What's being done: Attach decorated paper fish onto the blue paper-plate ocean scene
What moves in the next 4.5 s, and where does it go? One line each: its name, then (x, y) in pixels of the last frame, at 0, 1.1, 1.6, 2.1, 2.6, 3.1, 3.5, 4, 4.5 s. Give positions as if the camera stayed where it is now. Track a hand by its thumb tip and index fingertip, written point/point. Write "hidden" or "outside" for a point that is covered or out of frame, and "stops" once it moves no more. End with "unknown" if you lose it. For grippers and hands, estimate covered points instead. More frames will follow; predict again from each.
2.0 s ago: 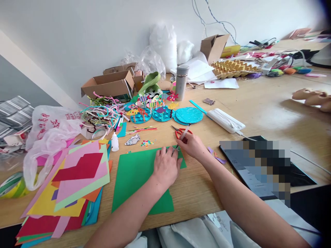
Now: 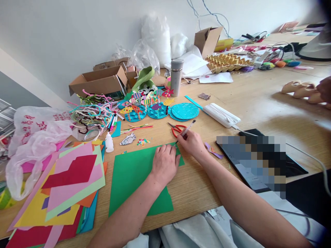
white pen with black tip: (185, 132) (184, 133) (184, 133) (184, 134) (184, 134) (184, 134) (184, 134) (185, 133) (179, 142)
left hand: (179, 156)/(176, 150) (178, 155)/(176, 149) (178, 155)/(176, 149) (178, 156)/(176, 150) (178, 157)/(177, 149) (178, 157)/(177, 149) (178, 157)/(177, 149) (165, 154)/(172, 145) (161, 152)/(168, 141)
right hand: (179, 136)/(180, 139) (179, 137)/(180, 140) (179, 138)/(180, 141) (179, 138)/(180, 141) (180, 139)/(182, 142) (181, 139)/(182, 143) (180, 140)/(182, 143) (177, 139)/(179, 142) (171, 148)/(171, 151)

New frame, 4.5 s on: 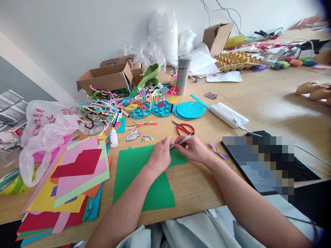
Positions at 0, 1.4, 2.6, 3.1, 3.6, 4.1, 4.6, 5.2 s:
left hand: (165, 150)/(172, 139) (166, 149)/(174, 141) (172, 146)/(175, 145) stops
right hand: (176, 146)/(175, 149) (176, 147)/(176, 148) (178, 146)/(178, 148) (178, 145)/(180, 148) (179, 145)/(180, 147) stops

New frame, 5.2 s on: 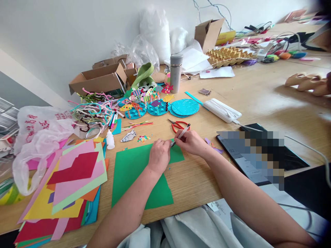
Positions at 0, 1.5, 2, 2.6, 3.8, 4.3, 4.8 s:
white pen with black tip: (181, 135) (183, 133) (183, 132) (183, 133) (186, 130) stops
right hand: (176, 141)/(177, 143) (177, 139)/(178, 141) (177, 138)/(179, 140) (177, 138)/(179, 140) (181, 137)/(181, 140) stops

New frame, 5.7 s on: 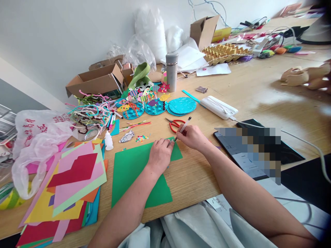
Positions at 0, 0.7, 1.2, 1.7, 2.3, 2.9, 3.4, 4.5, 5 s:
white pen with black tip: (183, 129) (183, 128) (179, 135) (176, 139) (176, 138) (180, 129) (164, 127) (163, 129) (163, 130)
left hand: (172, 146)/(173, 143) (172, 146)/(173, 143) (172, 146)/(174, 144) (171, 146)/(173, 144) (167, 152)/(171, 149) (176, 158)/(172, 149) (180, 158)/(172, 149) (180, 158)/(172, 148) (181, 158)/(173, 152)
right hand: (178, 134)/(178, 137) (179, 133)/(180, 137) (177, 133)/(174, 135) (176, 136)/(174, 137) (177, 136)/(173, 138) (170, 128)/(164, 125) (155, 128)/(160, 136) (156, 133)/(160, 141) (156, 134)/(160, 141)

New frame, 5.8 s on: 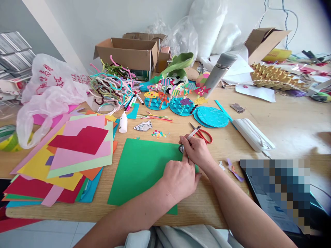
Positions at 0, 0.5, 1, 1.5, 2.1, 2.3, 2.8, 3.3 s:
right hand: (181, 138)/(181, 147) (181, 138)/(182, 148) (180, 138)/(182, 148) (180, 139)/(181, 149) (180, 139)/(182, 149) (180, 139)/(181, 149) (180, 139)/(185, 151) (181, 140)/(188, 152)

